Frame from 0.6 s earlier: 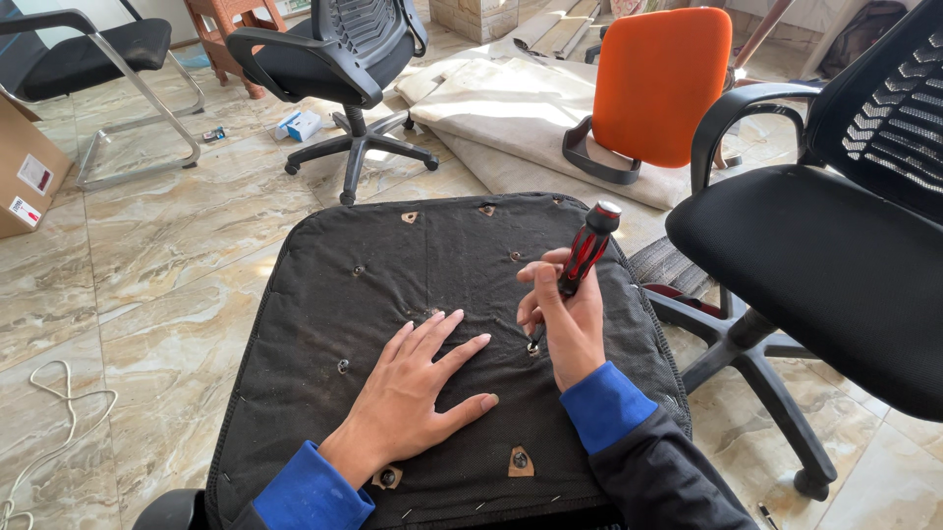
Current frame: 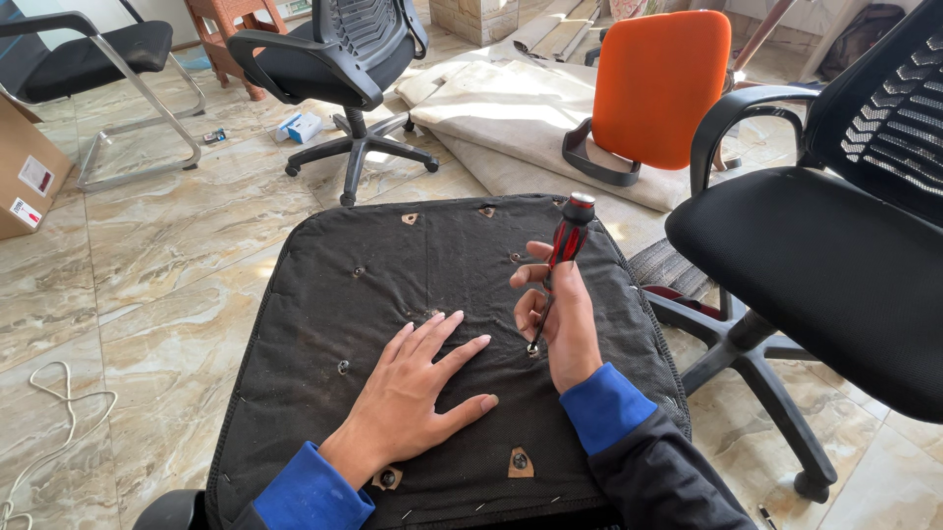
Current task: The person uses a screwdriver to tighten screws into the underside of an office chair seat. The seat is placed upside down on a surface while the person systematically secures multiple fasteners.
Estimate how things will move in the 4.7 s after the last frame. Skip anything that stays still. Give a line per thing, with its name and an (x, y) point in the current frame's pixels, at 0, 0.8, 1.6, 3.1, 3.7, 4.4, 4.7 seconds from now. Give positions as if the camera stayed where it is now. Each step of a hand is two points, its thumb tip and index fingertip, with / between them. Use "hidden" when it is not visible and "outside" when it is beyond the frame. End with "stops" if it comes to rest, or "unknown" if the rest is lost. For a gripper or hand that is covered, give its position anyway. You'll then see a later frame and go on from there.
right hand: (566, 269)/(533, 258) (543, 263)/(539, 260) (579, 263)/(534, 257) (590, 259)/(549, 246) (566, 268)/(541, 259) (569, 273)/(546, 266) (565, 273)/(534, 265)

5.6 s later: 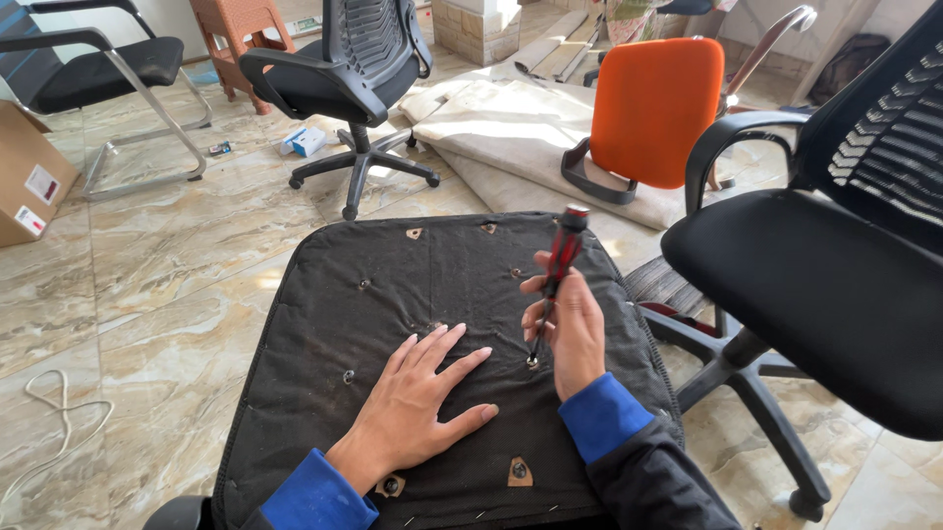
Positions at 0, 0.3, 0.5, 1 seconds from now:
red and black screwdriver: (558, 266) (546, 275) (570, 275) (579, 273)
right hand: (573, 281)/(543, 265) (536, 289)/(537, 279) (588, 282)/(554, 261) (591, 282)/(553, 268)

